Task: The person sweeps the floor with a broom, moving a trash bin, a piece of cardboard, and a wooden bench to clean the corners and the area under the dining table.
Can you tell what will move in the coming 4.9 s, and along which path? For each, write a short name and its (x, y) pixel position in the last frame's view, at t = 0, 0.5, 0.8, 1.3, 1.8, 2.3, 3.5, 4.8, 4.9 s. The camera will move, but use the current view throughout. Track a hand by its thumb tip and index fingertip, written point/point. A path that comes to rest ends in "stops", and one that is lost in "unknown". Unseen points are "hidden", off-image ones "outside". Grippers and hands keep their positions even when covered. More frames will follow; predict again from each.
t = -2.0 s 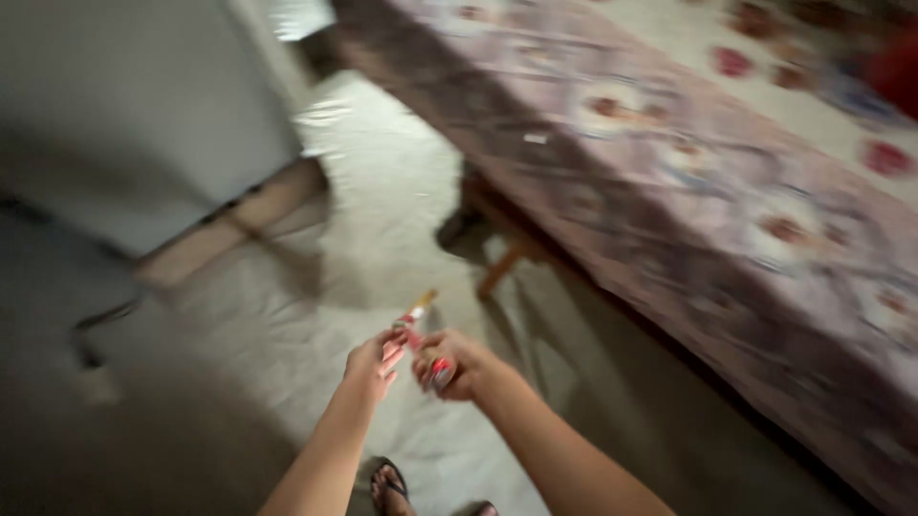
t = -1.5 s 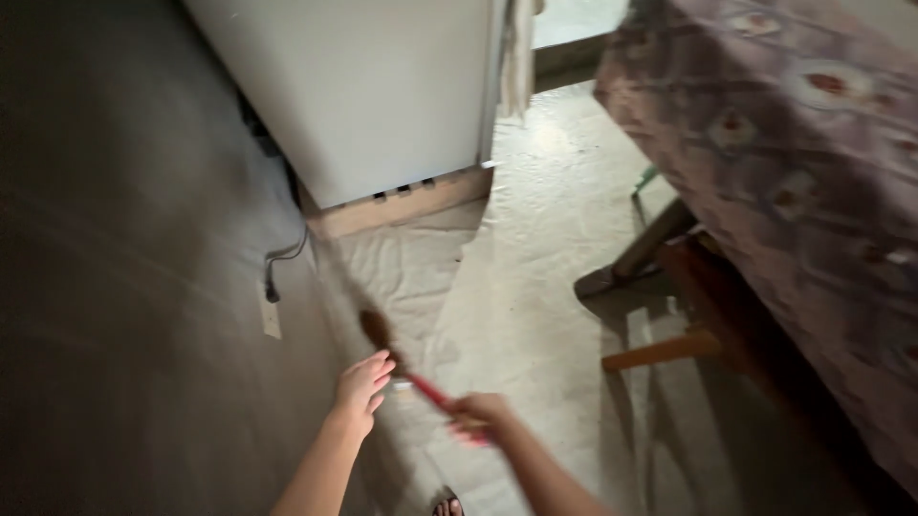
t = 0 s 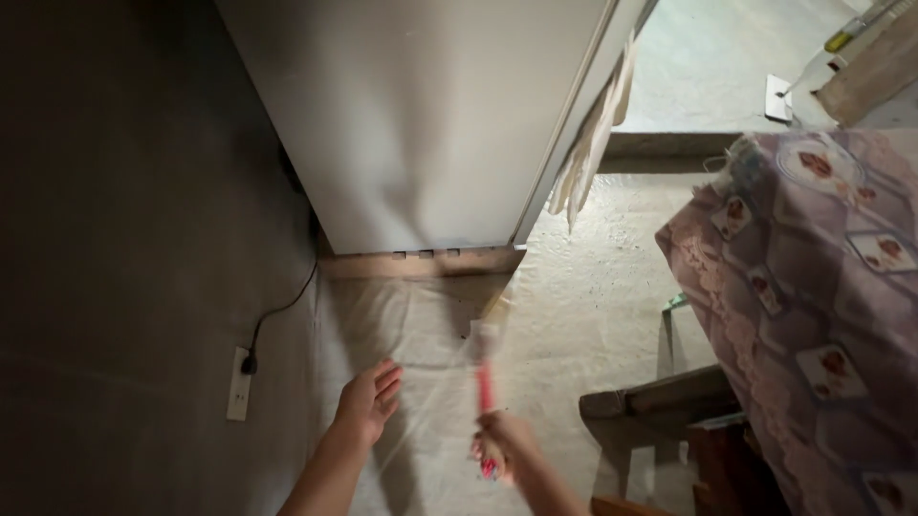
broom with red handle and straw bristles: (485, 367) (427, 333) (548, 335) (490, 342) (622, 294) (600, 270) (580, 214) (643, 498) outside
left hand: (379, 366)/(389, 363) (358, 353)/(365, 352) (397, 340)/(403, 338) (464, 313)/(471, 312) (501, 247)/(508, 251) (512, 189)/(516, 198) (575, 198)/(573, 203) (615, 419)/(606, 409) (600, 439)/(591, 426)
right hand: (480, 416)/(479, 426) (465, 366)/(463, 368) (573, 364)/(568, 366) (543, 383)/(546, 394) (598, 314)/(597, 318) (596, 289)/(596, 293) (584, 255)/(578, 261) outside outside

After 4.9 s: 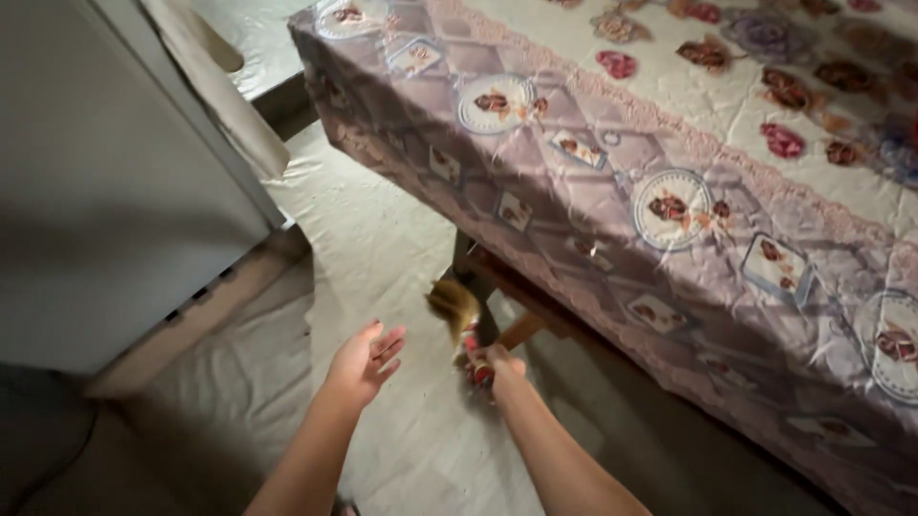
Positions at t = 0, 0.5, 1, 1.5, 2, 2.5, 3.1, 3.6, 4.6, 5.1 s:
broom with red handle and straw bristles: (470, 343) (456, 410) (591, 450) (698, 440) (656, 416) (613, 474) (733, 489) (769, 510) (703, 479) (687, 456)
left hand: (377, 328)/(379, 322) (402, 409)/(406, 400) (501, 454)/(493, 441) (564, 496)/(555, 480) (545, 513)/(536, 499) (558, 515)/(550, 500) outside/(580, 502) outside outside outside/(524, 513)
right hand: (480, 351)/(477, 357) (489, 476)/(486, 471) (653, 489)/(654, 490) (680, 487)/(681, 483) (695, 462)/(687, 464) outside outside outside outside (692, 491)/(691, 491)

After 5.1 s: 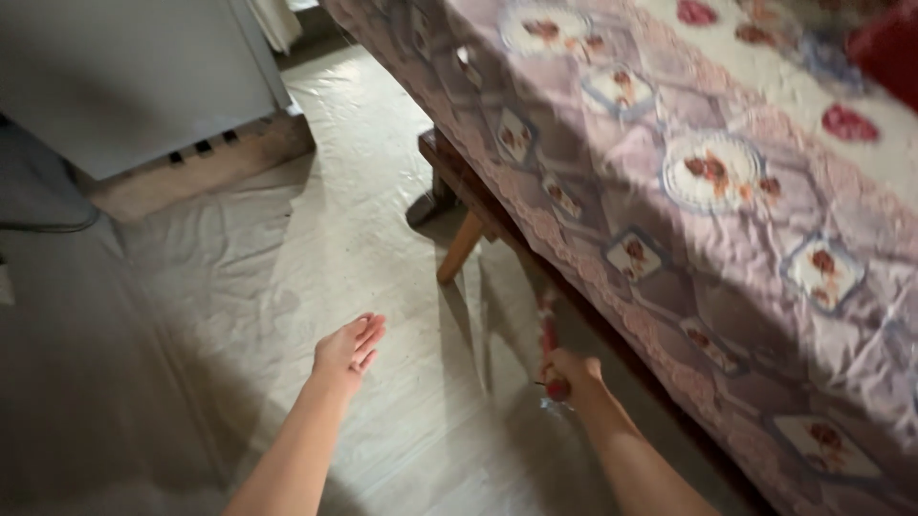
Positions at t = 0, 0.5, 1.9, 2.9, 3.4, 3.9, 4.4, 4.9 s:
broom with red handle and straw bristles: (548, 330) (426, 307) (308, 107) outside outside outside outside outside
left hand: (361, 321)/(371, 317) (262, 274)/(267, 267) (187, 111)/(203, 117) outside outside outside outside outside
right hand: (541, 360)/(543, 363) (430, 283)/(430, 290) (330, 118)/(333, 123) outside outside outside outside outside

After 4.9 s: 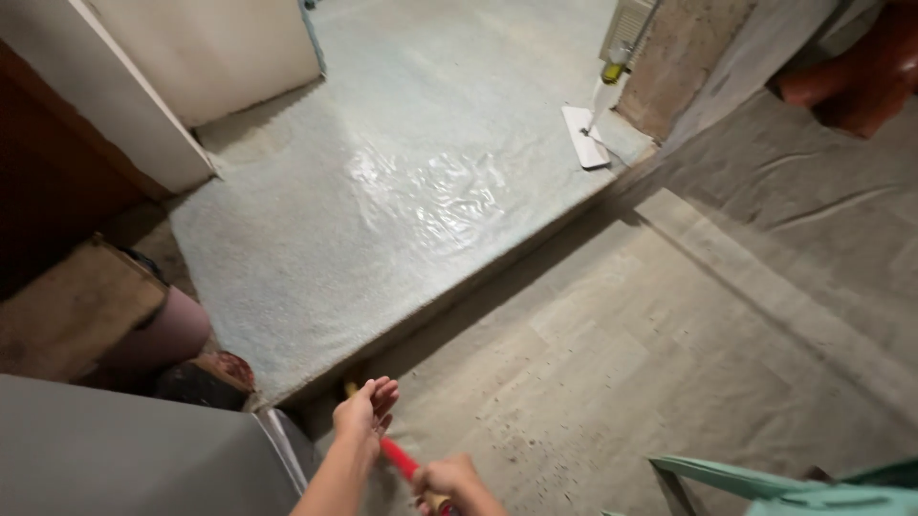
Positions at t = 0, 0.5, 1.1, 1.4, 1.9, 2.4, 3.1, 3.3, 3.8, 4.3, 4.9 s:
broom with red handle and straw bristles: (389, 447) (491, 345) (396, 375) (513, 326) (519, 300) (659, 251) (704, 273) (689, 230) (658, 230) (629, 169) (777, 196)
left hand: (370, 380)/(384, 378) (339, 348)/(346, 346) (335, 315)/(344, 314) (366, 295)/(372, 297) (484, 267)/(487, 269) (511, 241)/(515, 246) (555, 187)/(556, 191) (561, 172)/(563, 176) (573, 142)/(577, 147) (629, 133)/(632, 138) (698, 129)/(700, 135)
right hand: (425, 485)/(426, 483) (511, 382)/(514, 385) (446, 393)/(447, 396) (558, 337)/(562, 345) (576, 324)/(575, 326) (660, 278)/(659, 284) (686, 293)/(683, 299) (661, 255)/(661, 258) (657, 255)/(654, 263) (634, 199)/(632, 202) (742, 209)/(738, 211)

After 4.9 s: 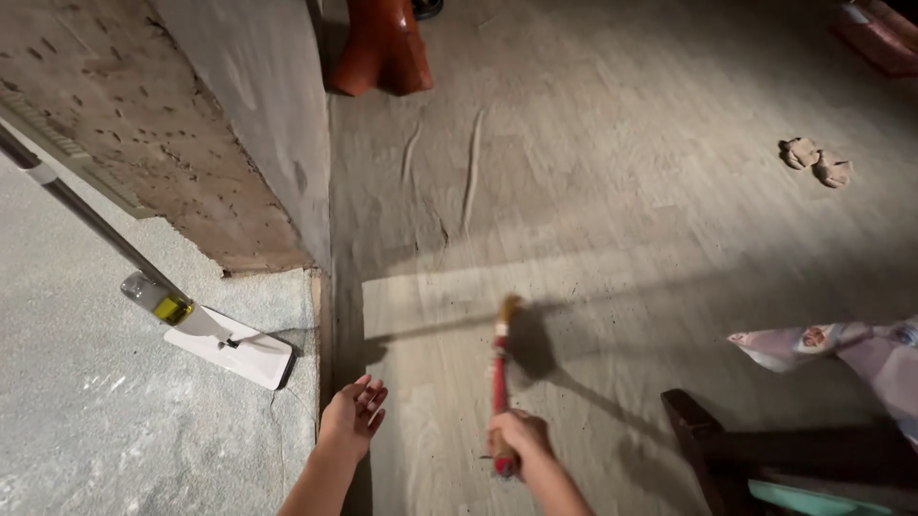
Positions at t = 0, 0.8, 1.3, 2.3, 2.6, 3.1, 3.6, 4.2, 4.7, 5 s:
broom with red handle and straw bristles: (499, 367) (576, 329) (410, 302) (642, 280) (700, 259) (713, 362) outside outside outside outside
left hand: (358, 387)/(366, 379) (425, 327)/(426, 332) (425, 243)/(431, 245) (576, 211)/(582, 212) (606, 217)/(612, 220) (744, 324)/(745, 343) outside outside outside outside
right hand: (494, 427)/(492, 425) (558, 371)/(557, 375) (418, 340)/(425, 341) (653, 307)/(650, 313) (678, 302)/(679, 304) (745, 425)/(735, 419) outside outside outside outside

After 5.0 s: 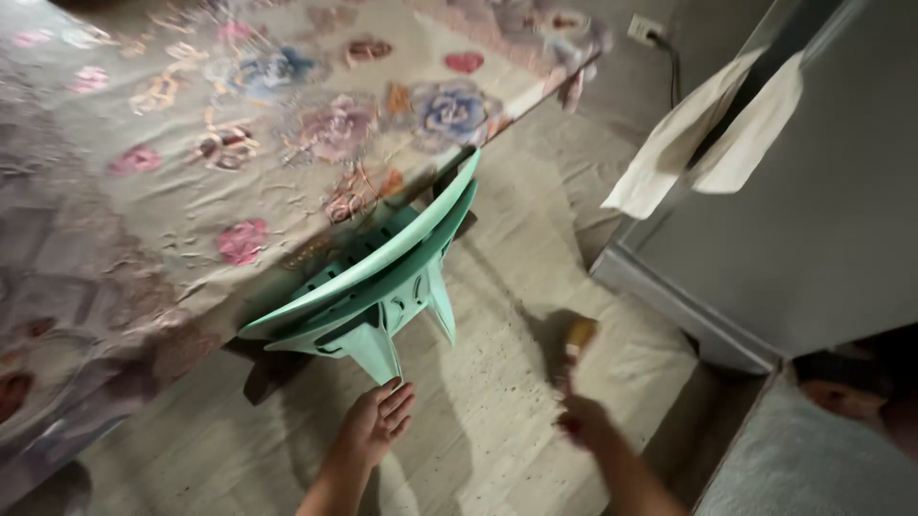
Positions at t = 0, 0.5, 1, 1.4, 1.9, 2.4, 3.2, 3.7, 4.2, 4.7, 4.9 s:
broom with red handle and straw bristles: (567, 378) (578, 318) (486, 308) (573, 245) (487, 298) (494, 410) (402, 422) (428, 482) outside (311, 389) (321, 387)
left hand: (389, 386)/(398, 382) (422, 323)/(433, 324) (453, 287)/(461, 286) (436, 299)/(446, 300) (416, 319)/(426, 322) (366, 376)/(382, 374) (329, 425)/(344, 422) (267, 482)/(289, 468) (205, 486)/(227, 477) (204, 444)/(224, 434) (205, 438)/(226, 429)
right hand: (559, 394)/(558, 402) (603, 364)/(606, 374) (547, 345)/(546, 343) (570, 281)/(575, 285) (558, 324)/(548, 312) (494, 450)/(503, 456) (442, 453)/(453, 470) outside outside (278, 436)/(301, 424) (300, 418)/(312, 410)

